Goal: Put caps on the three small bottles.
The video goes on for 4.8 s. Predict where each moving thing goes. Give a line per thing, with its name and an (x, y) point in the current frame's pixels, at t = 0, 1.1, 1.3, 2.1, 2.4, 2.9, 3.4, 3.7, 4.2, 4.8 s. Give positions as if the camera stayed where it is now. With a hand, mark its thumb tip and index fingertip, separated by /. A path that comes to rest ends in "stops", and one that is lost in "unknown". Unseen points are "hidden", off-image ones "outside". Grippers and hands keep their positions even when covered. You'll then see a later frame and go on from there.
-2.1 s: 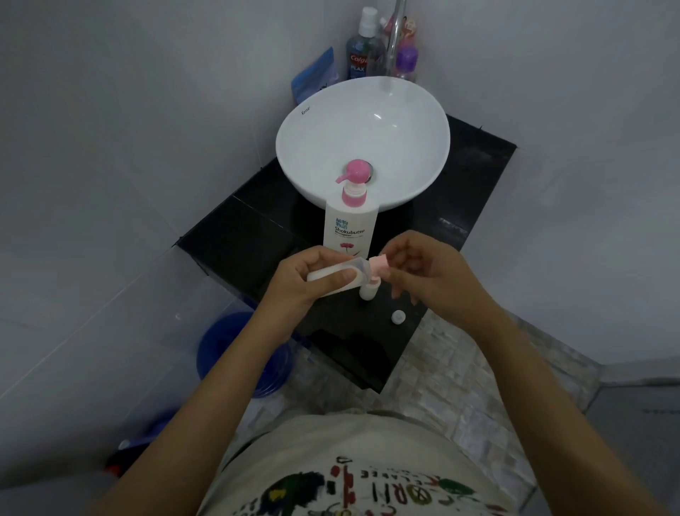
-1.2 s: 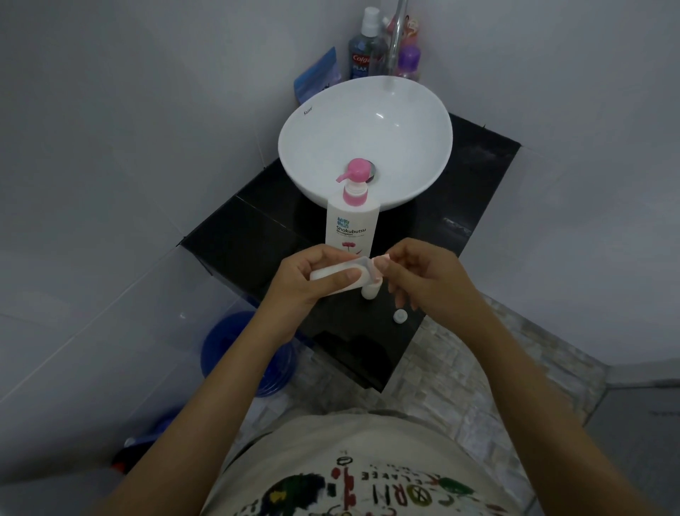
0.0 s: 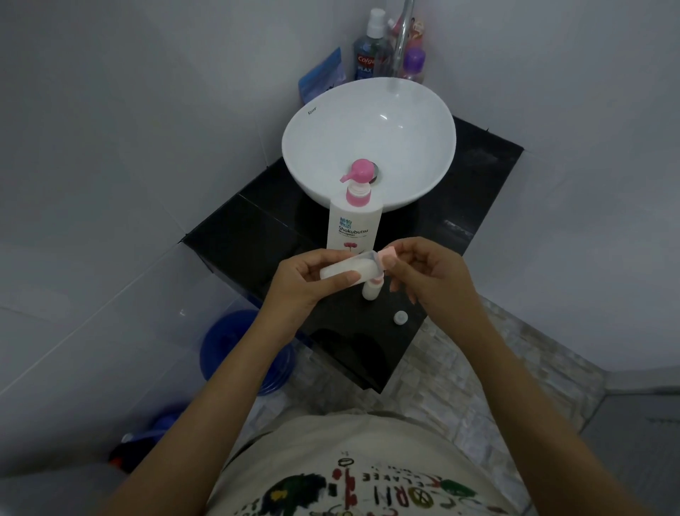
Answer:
small bottle with pink cap: (352, 269) (346, 285) stops
small translucent white bottle: hidden (319, 279) (316, 280) (321, 287) (335, 284) (341, 279) (338, 276) stops
small white cap: (401, 318) (401, 318) (401, 318) (378, 281) (376, 260) (376, 265) (378, 261) (376, 262) (374, 263) (367, 263)
small pink cap: (387, 257) (347, 273) stops
left hand: (352, 276)/(352, 256) (326, 289)/(320, 268) (320, 288)/(315, 271) (321, 287)/(326, 266) (340, 285)/(344, 265) (345, 278)/(354, 261) (344, 275)/(352, 259) (341, 272)/(350, 257) (340, 273)/(349, 256) (341, 280)/(346, 261)
right hand: (388, 255)/(382, 250) (348, 275)/(345, 245) (384, 278)/(391, 258) (380, 284)/(376, 275) (382, 260)/(371, 246) (377, 257)/(376, 257) (377, 260)/(378, 261) (375, 260)/(375, 259) (373, 267)/(372, 254) (368, 257)/(366, 263)

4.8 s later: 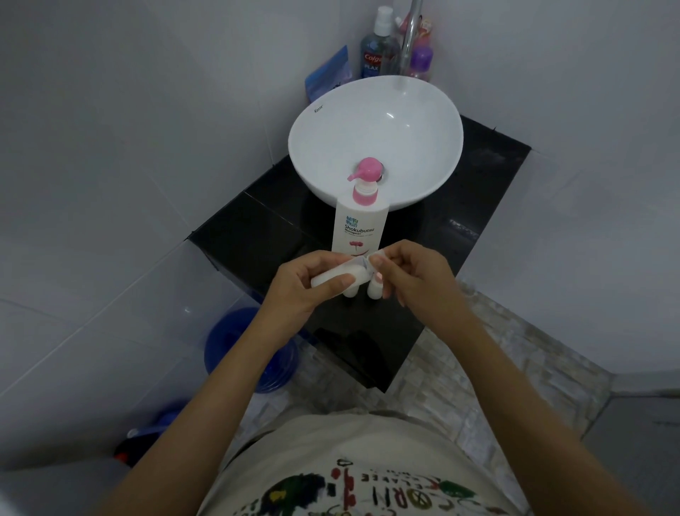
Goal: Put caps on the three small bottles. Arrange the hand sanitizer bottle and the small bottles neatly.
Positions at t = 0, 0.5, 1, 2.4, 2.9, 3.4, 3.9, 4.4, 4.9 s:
large white pump bottle with pink top: (359, 222) (359, 222) (359, 222) (216, 181) (196, 179) stops
small bottle with pink cap: (351, 291) (351, 291) (351, 291) (351, 291) (351, 291) (351, 291) (351, 291) (350, 283) (276, 231)
small translucent white bottle: (340, 277) (328, 282) (327, 278) (326, 277) (326, 277) (326, 277) (326, 277) (327, 278) (244, 244)
small white cap: (374, 262) (330, 267) (327, 266) (327, 267) (327, 267) (327, 267) (327, 267) (327, 270) (240, 234)
small pink cap: (353, 272) (353, 272) (353, 272) (353, 272) (353, 272) (353, 272) (353, 272) (352, 273) (273, 215)
left hand: (348, 279)/(353, 260) (334, 290)/(329, 267) (328, 294)/(326, 260) (218, 204)/(200, 190) (200, 198)/(182, 191) (196, 215)/(176, 209) (330, 289)/(322, 252) (331, 283)/(330, 269) (248, 243)/(239, 235)
right hand: (375, 256)/(373, 262) (372, 276)/(375, 268) (392, 264)/(397, 255) (242, 193)/(227, 175) (221, 187)/(208, 172) (236, 192)/(234, 173) (346, 273)/(352, 256) (348, 276)/(358, 269) (272, 229)/(281, 222)

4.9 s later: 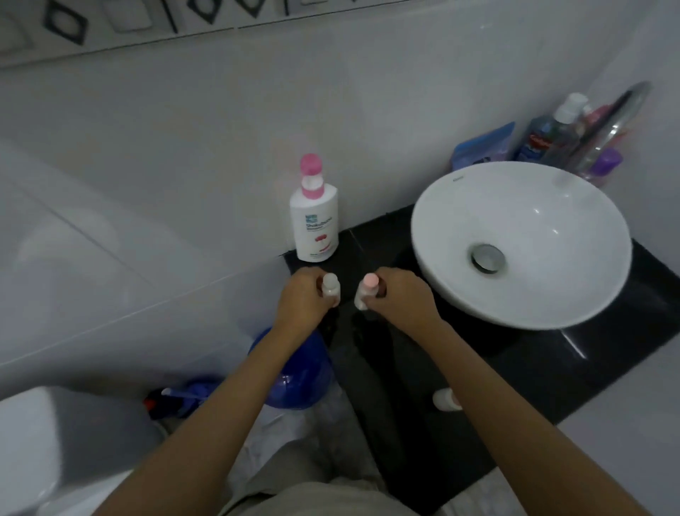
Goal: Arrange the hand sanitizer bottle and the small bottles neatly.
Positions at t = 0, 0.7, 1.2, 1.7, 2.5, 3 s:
small bottle with pink cap: (365, 294) (334, 257) stops
small bottle with pink cap: (446, 400) (446, 400) (446, 400) (449, 398) (360, 255) (348, 253)
small translucent white bottle: (330, 291) (314, 263) stops
small white cap: (330, 281) (313, 254) stops
small pink cap: (371, 281) (333, 245) stops
left hand: (334, 294)/(329, 282) (321, 270)/(312, 258) (319, 291)/(310, 283) (369, 373)/(365, 355) (360, 377)/(357, 351) (360, 376)/(358, 349)
right hand: (364, 295)/(375, 289) (332, 254)/(341, 251) (353, 274)/(360, 253) (433, 389)/(460, 359) (356, 257)/(364, 249) (353, 257)/(352, 247)

